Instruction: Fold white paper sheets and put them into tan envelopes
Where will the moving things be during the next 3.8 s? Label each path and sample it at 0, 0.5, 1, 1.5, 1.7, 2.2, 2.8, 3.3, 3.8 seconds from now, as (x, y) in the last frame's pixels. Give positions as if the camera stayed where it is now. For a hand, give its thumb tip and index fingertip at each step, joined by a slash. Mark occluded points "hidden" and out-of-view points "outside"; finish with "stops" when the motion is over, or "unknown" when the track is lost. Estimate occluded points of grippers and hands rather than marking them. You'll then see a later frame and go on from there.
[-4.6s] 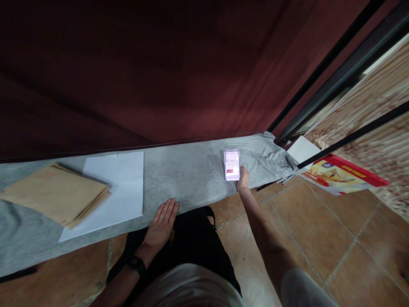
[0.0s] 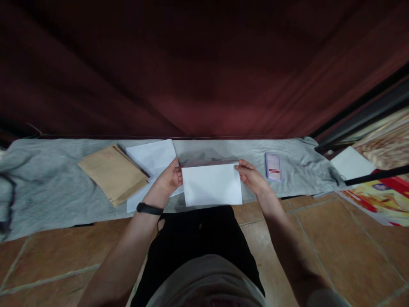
white paper sheet: (212, 181) (230, 118) (220, 179) (220, 177) (220, 172) (218, 169) (218, 166) stops
left hand: (183, 159)/(186, 168) (201, 141)/(197, 139) (196, 197)/(211, 185) (205, 201)/(210, 197) (205, 184)/(205, 182) (203, 172)/(200, 175) (202, 166)/(199, 168) (202, 160)/(198, 163) (203, 159)/(198, 161)
right hand: (235, 168)/(238, 166) (257, 145)/(256, 137) (243, 189)/(235, 186) (240, 195)/(234, 192) (239, 184)/(236, 183) (236, 176)/(236, 179) (235, 170)/(237, 172) (234, 166)/(239, 166) (235, 164)/(239, 163)

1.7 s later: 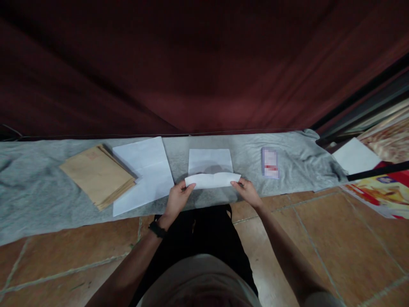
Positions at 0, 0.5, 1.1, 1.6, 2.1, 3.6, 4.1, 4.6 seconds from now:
white paper sheet: (212, 171) (211, 167) (210, 165) stops
left hand: (195, 185)/(196, 182) (194, 172)/(192, 174) (193, 165)/(190, 167) (194, 158)/(190, 161) (194, 157)/(190, 159) (210, 167)/(211, 156) (201, 165)/(196, 155) (199, 166)/(195, 156)
right hand: (232, 183)/(229, 182) (230, 175)/(230, 177) (229, 168)/(231, 170) (228, 163)/(233, 164) (229, 161)/(233, 161) (208, 161)/(208, 152) (220, 162)/(223, 152) (205, 163)/(205, 153)

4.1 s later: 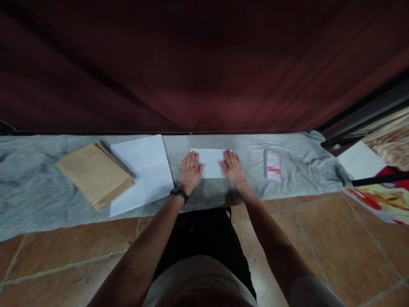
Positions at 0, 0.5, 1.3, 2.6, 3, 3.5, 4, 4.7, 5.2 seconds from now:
white paper sheet: (212, 164) (212, 163) (211, 163) (207, 174) (209, 179) stops
left hand: (201, 166)/(196, 155) (199, 167)/(195, 156) (200, 167)/(195, 156) (175, 174)/(176, 163) (212, 191)/(216, 182) (201, 190)/(199, 176) (209, 177)/(208, 165) (204, 204)/(203, 188) (197, 204)/(204, 193)
right hand: (222, 163)/(225, 153) (206, 164)/(207, 153) (224, 160)/(227, 151) (220, 193)/(211, 192) (218, 208)/(208, 198) (217, 210)/(213, 194) (209, 177)/(210, 165) (230, 188)/(226, 177) (231, 204)/(221, 193)

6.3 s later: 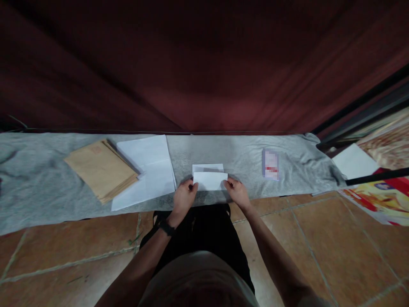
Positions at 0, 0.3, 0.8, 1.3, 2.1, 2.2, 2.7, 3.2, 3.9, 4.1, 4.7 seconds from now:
left hand: (196, 184)/(195, 188) (196, 183)/(194, 185) (196, 177)/(193, 179) (195, 174)/(192, 177) (195, 174)/(192, 176) (195, 174)/(192, 176) (196, 173)/(194, 172) (214, 178)/(209, 167) (209, 180)/(206, 168) (207, 180)/(204, 168) (206, 181)/(205, 168)
right hand: (225, 182)/(223, 186) (224, 180)/(224, 182) (223, 176)/(224, 177) (222, 172)/(226, 174) (204, 178)/(205, 168) (203, 179)/(205, 169) (204, 180)/(206, 168) (207, 182)/(206, 169) (215, 177)/(218, 166) (217, 177)/(221, 166) (205, 175)/(207, 164)

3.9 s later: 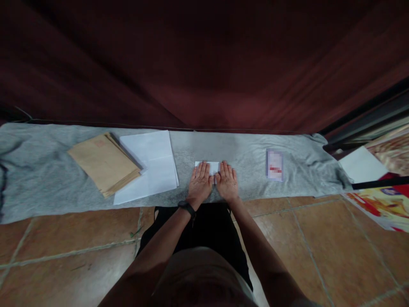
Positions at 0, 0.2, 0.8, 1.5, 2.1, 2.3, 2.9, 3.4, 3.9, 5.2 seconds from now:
left hand: (211, 178)/(209, 165) (209, 178)/(206, 165) (208, 179)/(207, 165) (203, 181)/(200, 168) (221, 187)/(218, 172) (220, 188)/(218, 172) (214, 184)/(216, 172) (202, 180)/(200, 167) (213, 177)/(212, 165) (200, 179)/(200, 170)
right hand: (217, 175)/(221, 164) (219, 175)/(223, 164) (208, 173)/(210, 162) (218, 175)/(220, 164) (221, 176)/(223, 165) (221, 176)/(223, 165) (212, 176)/(212, 165) (219, 177)/(222, 165) (219, 177)/(223, 165) (212, 186)/(212, 175)

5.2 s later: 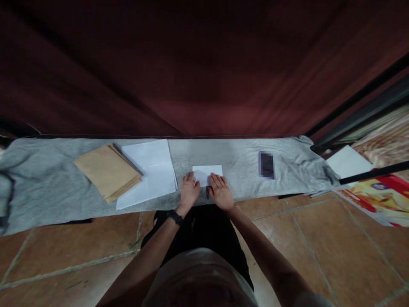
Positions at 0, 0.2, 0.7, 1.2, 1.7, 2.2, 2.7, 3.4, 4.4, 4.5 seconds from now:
white paper sheet: (207, 176) (207, 176) (212, 165) (211, 176) stops
left hand: (197, 182)/(197, 173) (198, 179)/(198, 172) (194, 170)/(194, 169) (200, 180)/(195, 167) (196, 178)/(189, 163) (196, 174)/(193, 158) (196, 175)/(199, 163) (212, 188)/(208, 174) (201, 188)/(200, 177) (201, 188)/(199, 177)
right hand: (209, 188)/(208, 177) (208, 188)/(208, 178) (216, 174)/(211, 172) (217, 178)/(218, 178) (220, 179)/(222, 180) (222, 183)/(222, 184) (214, 182)/(213, 173) (209, 184)/(207, 172) (207, 180)/(206, 170) (207, 181)/(206, 171)

